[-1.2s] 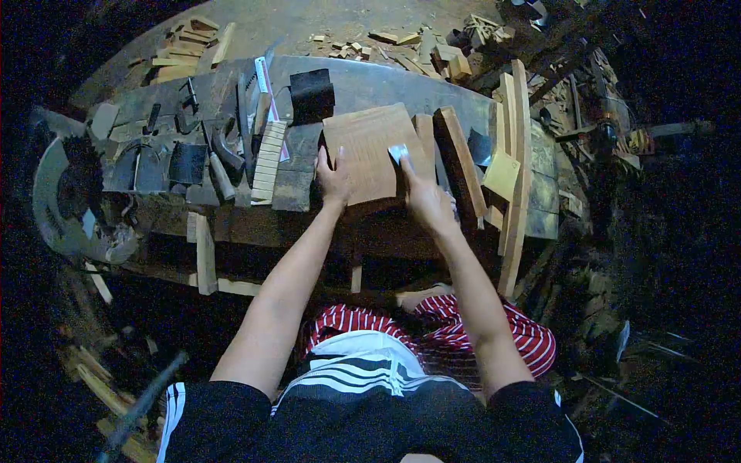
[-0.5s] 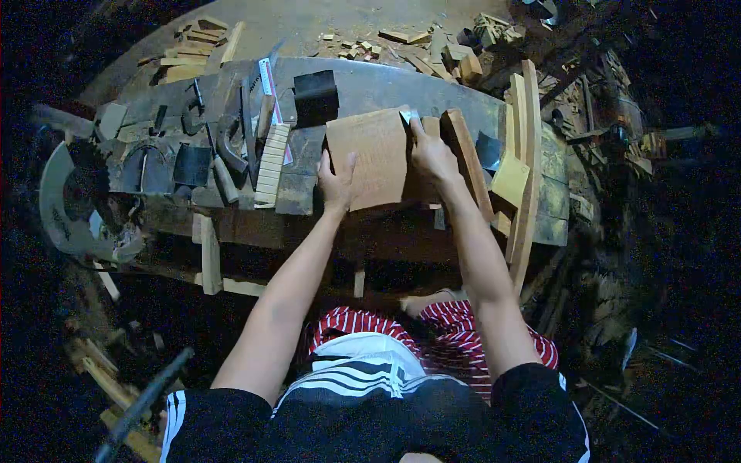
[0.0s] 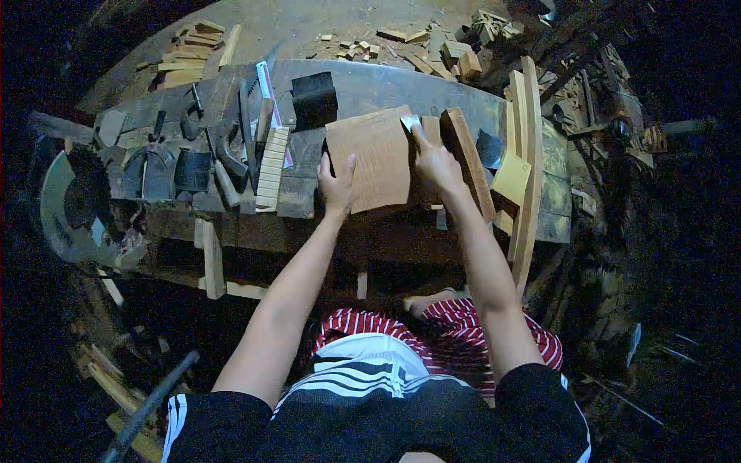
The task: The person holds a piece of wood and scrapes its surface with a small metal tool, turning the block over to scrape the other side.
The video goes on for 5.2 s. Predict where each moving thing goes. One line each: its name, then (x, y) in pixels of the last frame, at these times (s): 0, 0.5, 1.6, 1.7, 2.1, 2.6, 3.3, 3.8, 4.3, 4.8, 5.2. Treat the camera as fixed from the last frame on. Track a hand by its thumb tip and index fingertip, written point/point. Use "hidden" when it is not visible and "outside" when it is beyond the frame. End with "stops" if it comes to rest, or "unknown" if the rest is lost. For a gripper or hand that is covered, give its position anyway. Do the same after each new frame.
small metal scraper: (412, 125) (407, 146) (387, 209) (383, 209) (371, 206) (356, 186) (380, 185) (386, 138) (399, 119) (422, 179) (428, 180)
left hand: (357, 157)/(333, 149) (352, 157)/(332, 150) (333, 153)/(327, 149) (333, 153)/(327, 148) (334, 154)/(330, 151) (331, 156)/(329, 151) (343, 154)/(327, 152) stops
right hand: (422, 151)/(417, 126) (418, 178)/(413, 150) (404, 250)/(394, 210) (401, 248)/(390, 210) (389, 245)/(378, 208) (374, 222)/(363, 184) (395, 221)/(384, 185) (396, 164)/(387, 135) (403, 138)/(399, 113) (433, 211)/(428, 179) (439, 210)/(435, 178)

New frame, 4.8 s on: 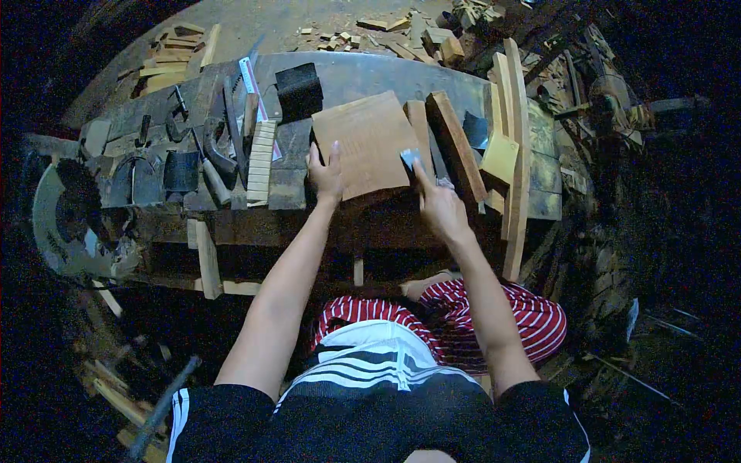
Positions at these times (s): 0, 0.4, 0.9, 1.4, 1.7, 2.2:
small metal scraper: (412, 161) (418, 162) (413, 135) (412, 140) (410, 186) (386, 158)
right hand: (425, 192)/(418, 161) (430, 191)/(425, 160) (422, 164)/(420, 134) (420, 168)/(417, 140) (423, 219)/(416, 184) (402, 193)/(392, 159)

